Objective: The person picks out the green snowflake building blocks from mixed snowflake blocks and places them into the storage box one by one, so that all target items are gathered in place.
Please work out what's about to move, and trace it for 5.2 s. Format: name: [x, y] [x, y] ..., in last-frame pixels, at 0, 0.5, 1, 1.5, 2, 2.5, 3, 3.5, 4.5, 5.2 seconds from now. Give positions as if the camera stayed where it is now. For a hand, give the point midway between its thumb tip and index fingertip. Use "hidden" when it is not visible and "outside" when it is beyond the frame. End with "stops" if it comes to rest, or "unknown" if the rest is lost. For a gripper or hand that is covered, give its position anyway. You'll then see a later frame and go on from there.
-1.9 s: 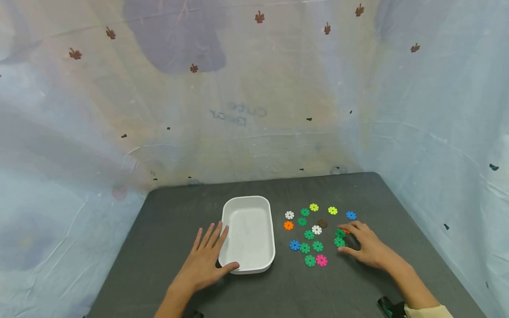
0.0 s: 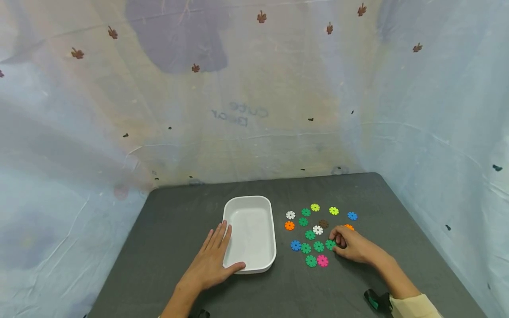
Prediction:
green snowflake block: [331, 245] [325, 242] [299, 227] [267, 229] [246, 236] [238, 250] [237, 254] stops
right hand: [329, 247] [324, 240] [297, 227] [266, 228] [245, 235] [237, 246] [235, 247] [246, 230] [304, 248] [303, 244]

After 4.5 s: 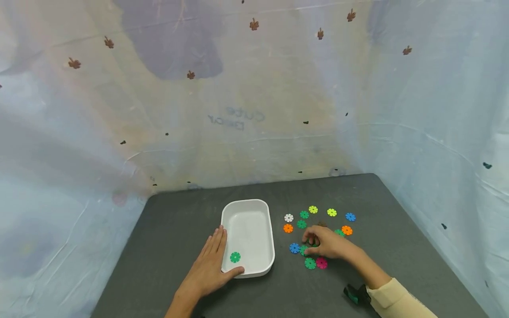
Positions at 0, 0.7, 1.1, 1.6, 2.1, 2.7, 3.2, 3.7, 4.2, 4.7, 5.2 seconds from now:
green snowflake block: [304, 250] [302, 248] [290, 233] [260, 228] [242, 238] [236, 244] stops
right hand: [302, 250] [301, 246] [288, 232] [259, 227] [240, 236] [234, 240] [233, 240] [249, 225] [280, 224] [305, 232] [307, 239]

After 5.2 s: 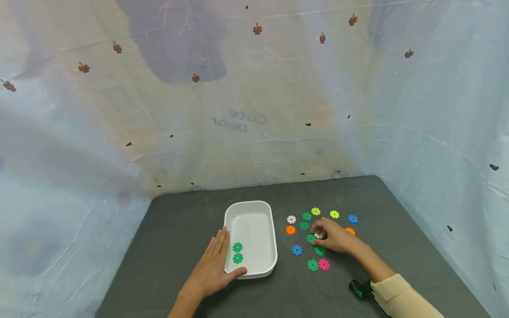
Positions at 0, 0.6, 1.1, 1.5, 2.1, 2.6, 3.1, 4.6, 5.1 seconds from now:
green snowflake block: [311, 238] [307, 237] [286, 222] [263, 222] [243, 228] [238, 234] stops
right hand: [309, 240] [305, 235] [285, 222] [263, 221] [242, 226] [238, 231] [237, 232] [301, 241] [310, 264]

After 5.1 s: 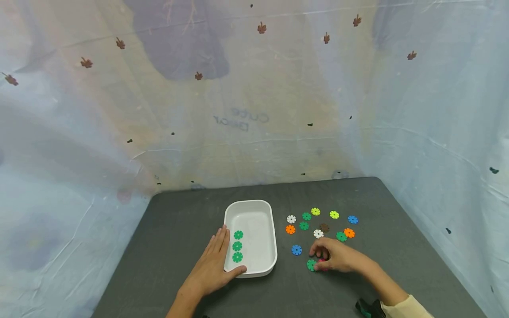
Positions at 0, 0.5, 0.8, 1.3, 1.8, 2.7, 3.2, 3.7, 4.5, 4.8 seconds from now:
green snowflake block: [312, 265] [312, 266] [312, 264] [296, 240] [271, 221] [244, 220] [241, 222] [239, 224] stops
right hand: [310, 264] [311, 267] [310, 263] [296, 240] [271, 221] [243, 219] [241, 220] [239, 222] [256, 211] [275, 212]

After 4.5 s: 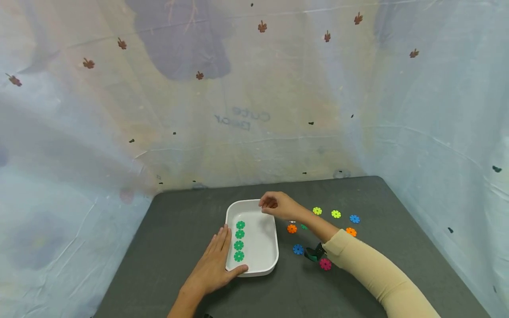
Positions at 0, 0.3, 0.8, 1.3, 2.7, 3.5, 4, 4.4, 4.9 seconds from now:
green snowflake block: [304, 227] [304, 227] [304, 227] [304, 227] [276, 218] [253, 243] [252, 253] stops
right hand: [258, 210] [277, 212] [300, 221] [304, 227] [275, 217] [249, 240] [247, 250] [246, 249] [252, 235]

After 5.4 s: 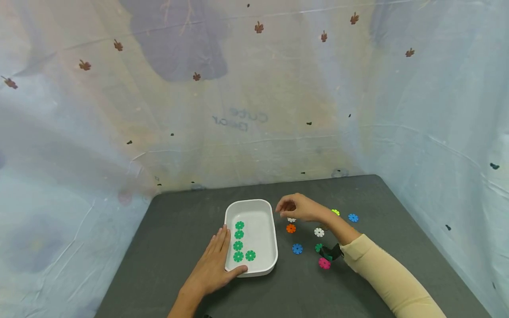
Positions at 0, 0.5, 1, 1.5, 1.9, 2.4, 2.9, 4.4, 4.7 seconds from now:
green snowflake block: [307, 215] [307, 215] [307, 215] [306, 216] [299, 217] [279, 214] [258, 223] [249, 243] [248, 243]
right hand: [276, 216] [297, 213] [304, 216] [305, 217] [297, 215] [277, 212] [255, 221] [244, 239] [248, 228]

